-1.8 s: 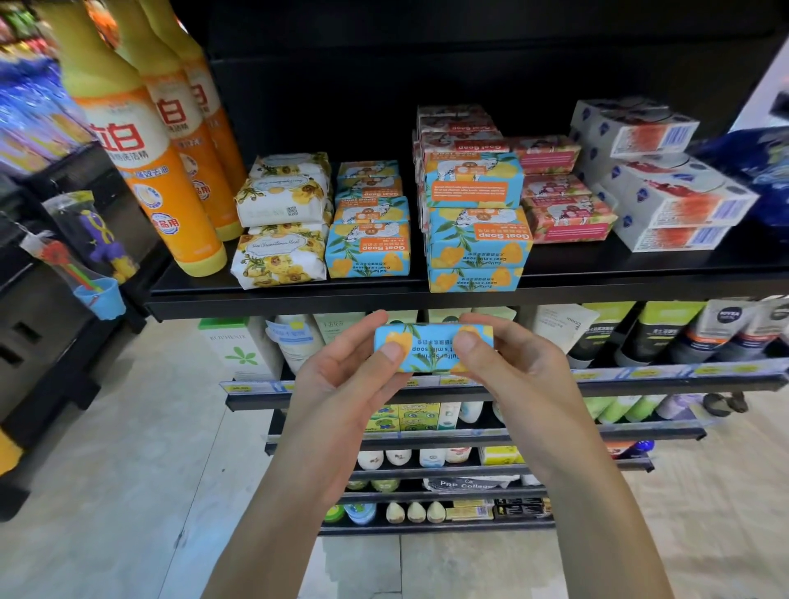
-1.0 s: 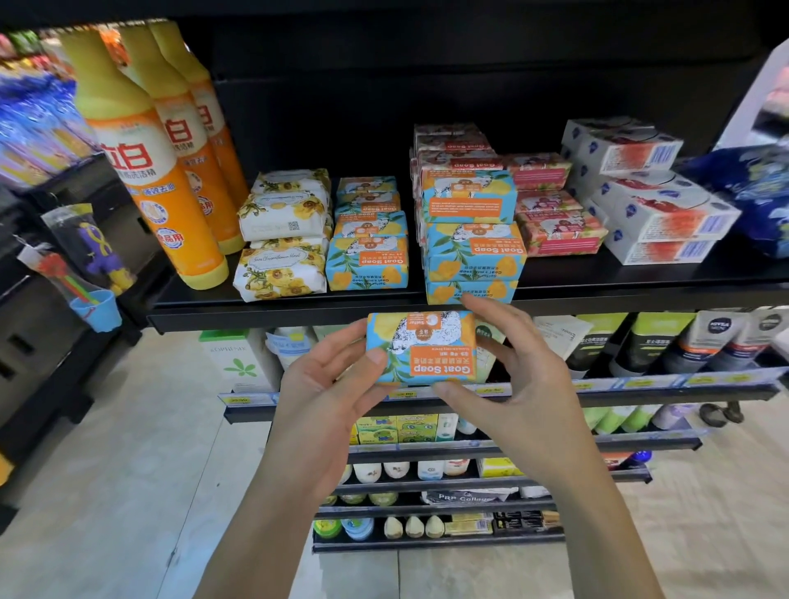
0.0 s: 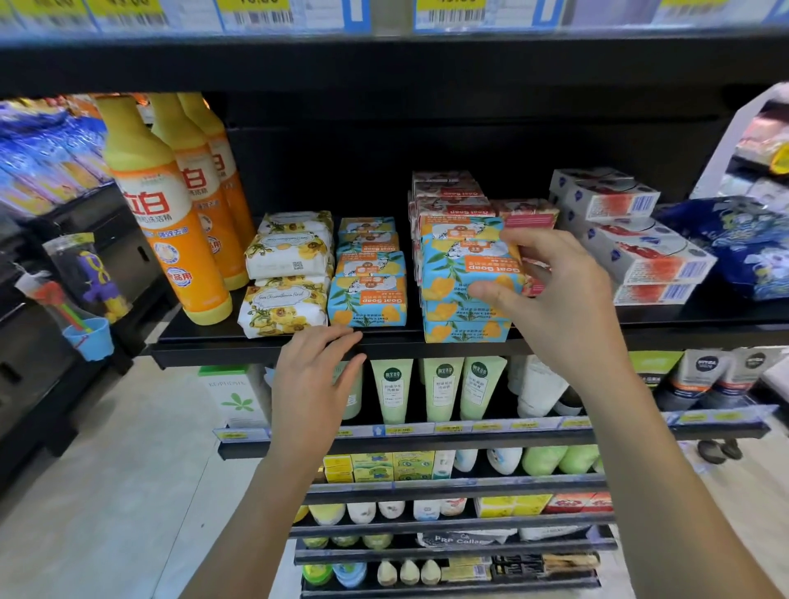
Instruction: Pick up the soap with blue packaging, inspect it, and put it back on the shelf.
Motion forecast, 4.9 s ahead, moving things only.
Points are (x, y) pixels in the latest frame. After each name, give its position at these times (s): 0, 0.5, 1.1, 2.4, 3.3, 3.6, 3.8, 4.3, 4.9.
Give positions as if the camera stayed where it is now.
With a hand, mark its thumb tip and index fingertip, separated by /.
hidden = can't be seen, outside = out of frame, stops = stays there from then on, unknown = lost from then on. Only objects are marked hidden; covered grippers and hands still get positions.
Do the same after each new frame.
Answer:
blue and orange goat soap box: (367, 300) (367, 300) (367, 300) (367, 302) (367, 356) (400, 374) (421, 385) (433, 387) (442, 401)
left hand: (356, 358)/(350, 334) (358, 357)/(351, 335) (358, 356)/(351, 336) (357, 351)/(349, 333) (334, 365)/(333, 344) (362, 379)/(360, 349) (389, 386)/(381, 356) (391, 385)/(402, 379) (404, 395)/(399, 378)
right hand: (472, 283)/(504, 228) (475, 287)/(493, 235) (430, 256)/(441, 197) (366, 319)/(373, 270) (368, 395)/(378, 299) (437, 377)/(430, 345) (456, 379)/(443, 358) (465, 407)/(464, 354) (480, 399)/(460, 377)

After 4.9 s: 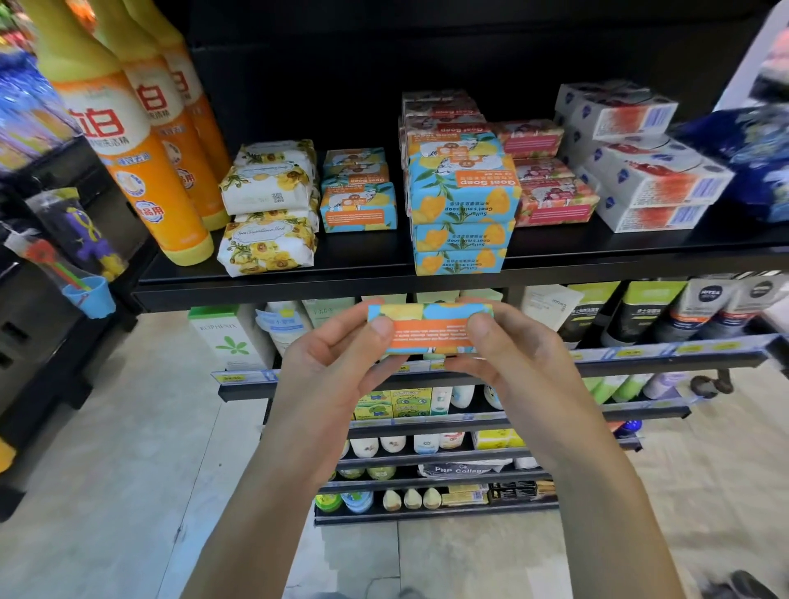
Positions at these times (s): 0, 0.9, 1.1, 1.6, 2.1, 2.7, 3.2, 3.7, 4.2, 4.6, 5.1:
blue and orange goat soap box: (430, 329) (430, 319) (420, 322) (403, 326) (401, 318) (389, 317) (400, 332) (407, 324) (416, 323) (512, 297) (565, 234)
left hand: (390, 322)/(387, 309) (386, 318)/(401, 315) (380, 334)/(389, 312) (368, 341)/(369, 310) (365, 325)/(370, 310) (356, 317)/(362, 317) (360, 336)/(359, 301) (349, 324)/(357, 301) (382, 340)/(376, 306) (400, 286)/(398, 269) (385, 293)/(377, 260)
right hand: (467, 321)/(450, 306) (460, 358)/(464, 280) (445, 348)/(454, 276) (440, 326)/(437, 297) (437, 335)/(443, 286) (417, 344)/(427, 289) (429, 330)/(424, 302) (427, 363)/(443, 291) (416, 373)/(439, 282) (504, 348)/(530, 267) (556, 261)/(585, 198)

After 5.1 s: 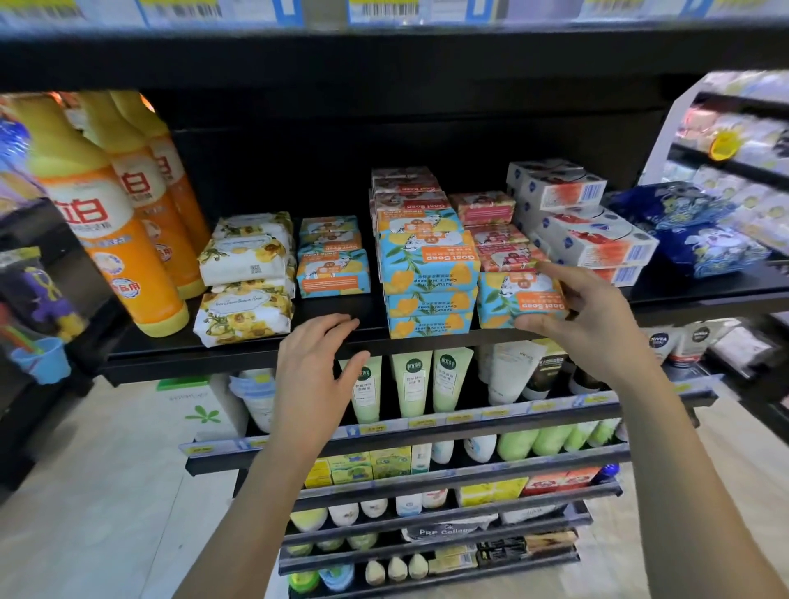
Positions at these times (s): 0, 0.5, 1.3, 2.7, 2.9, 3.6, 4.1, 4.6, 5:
blue and orange goat soap box: (334, 272) (334, 272) (341, 273) (397, 398) (400, 393) (401, 403) (407, 385) (399, 382) (401, 390)
left hand: (361, 355)/(352, 324) (361, 355)/(352, 325) (348, 301)/(342, 269) (413, 443)/(392, 362) (418, 435)/(385, 343) (377, 413)/(362, 374) (375, 378)/(376, 369) (366, 389)/(367, 375) (371, 402)/(363, 369)
right hand: (517, 321)/(537, 263) (506, 324)/(538, 282) (506, 336)/(541, 307) (408, 394)/(411, 365) (421, 391)/(422, 360) (428, 397)/(430, 358) (430, 406)/(442, 358) (422, 401)/(434, 344) (429, 389)/(427, 352)

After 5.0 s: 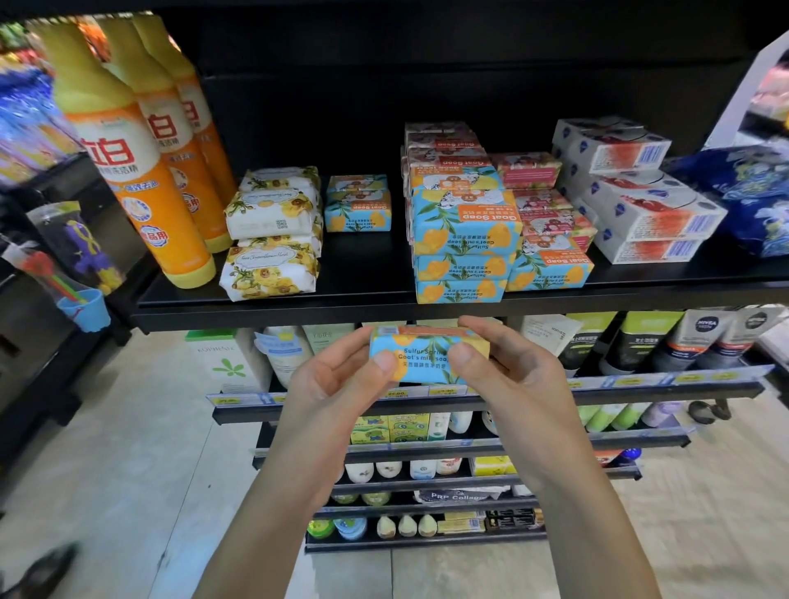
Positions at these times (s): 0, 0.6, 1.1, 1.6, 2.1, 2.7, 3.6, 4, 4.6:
blue and orange goat soap box: (429, 354) (423, 354) (422, 355) (428, 359) (426, 354) (426, 358) (423, 358) (429, 357) (581, 289)
left hand: (398, 365)/(389, 332) (388, 353)/(392, 339) (388, 367)/(384, 332) (397, 371)/(387, 321) (388, 337)/(407, 348) (389, 366)/(387, 334) (388, 355)/(390, 337) (396, 363)/(395, 330) (395, 311)/(386, 269)
right hand: (460, 355)/(458, 318) (442, 386)/(460, 311) (455, 355)/(458, 314) (453, 356)/(463, 317) (459, 374)/(467, 321) (453, 349)/(451, 330) (445, 393)/(461, 321) (421, 405)/(454, 309) (569, 331)/(624, 251)

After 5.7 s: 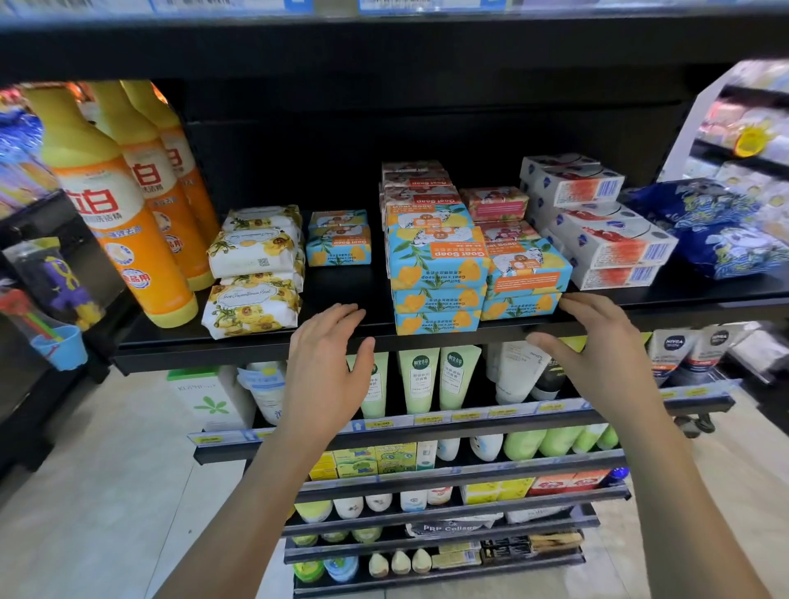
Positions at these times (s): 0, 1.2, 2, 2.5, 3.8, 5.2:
blue and orange goat soap box: (339, 246) (349, 261) (351, 287) (343, 307) (386, 388) (308, 395)
left hand: (369, 337)/(360, 312) (350, 275)/(361, 247) (355, 306)/(337, 275) (353, 329)/(323, 291) (370, 388)/(348, 353) (284, 403)/(305, 390)
right hand: (531, 340)/(558, 303) (533, 337)/(559, 304) (533, 337)/(559, 305) (533, 336)/(559, 304) (413, 384)/(411, 361) (332, 418)/(352, 365)

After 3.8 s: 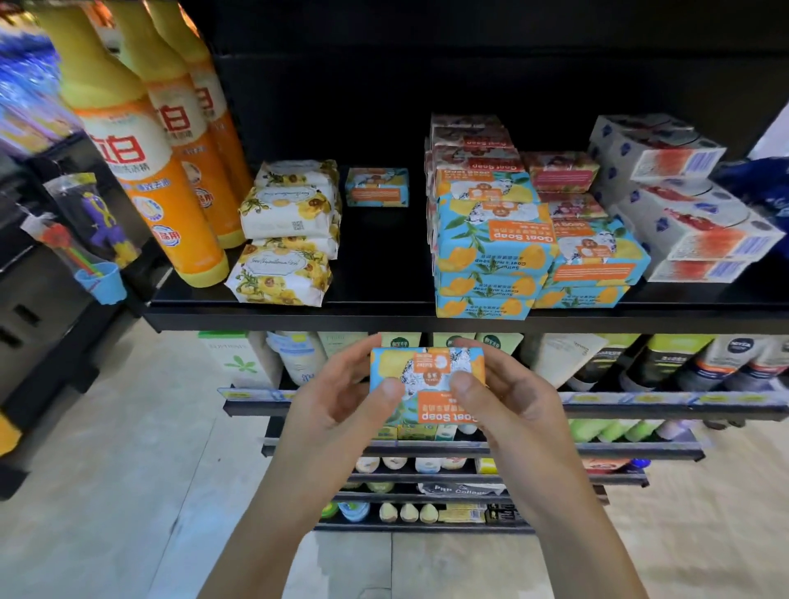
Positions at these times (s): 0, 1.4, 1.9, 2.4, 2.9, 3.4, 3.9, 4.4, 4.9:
blue and orange goat soap box: (428, 385) (356, 382) (378, 381) (384, 379) (374, 383) (376, 390) (372, 394) (369, 393) (375, 398)
left hand: (411, 382)/(386, 337) (316, 385)/(337, 368) (345, 379)/(348, 346) (349, 386)/(347, 334) (339, 388)/(355, 368) (337, 399)/(345, 353) (333, 376)/(360, 380) (337, 399)/(346, 366) (333, 393)/(344, 353)
right hand: (455, 379)/(452, 349) (367, 407)/(389, 349) (390, 383)/(405, 361) (397, 402)/(417, 341) (384, 417)/(413, 332) (407, 393)/(412, 351) (394, 418)/(408, 367) (397, 397)/(405, 369) (394, 428)/(410, 368)

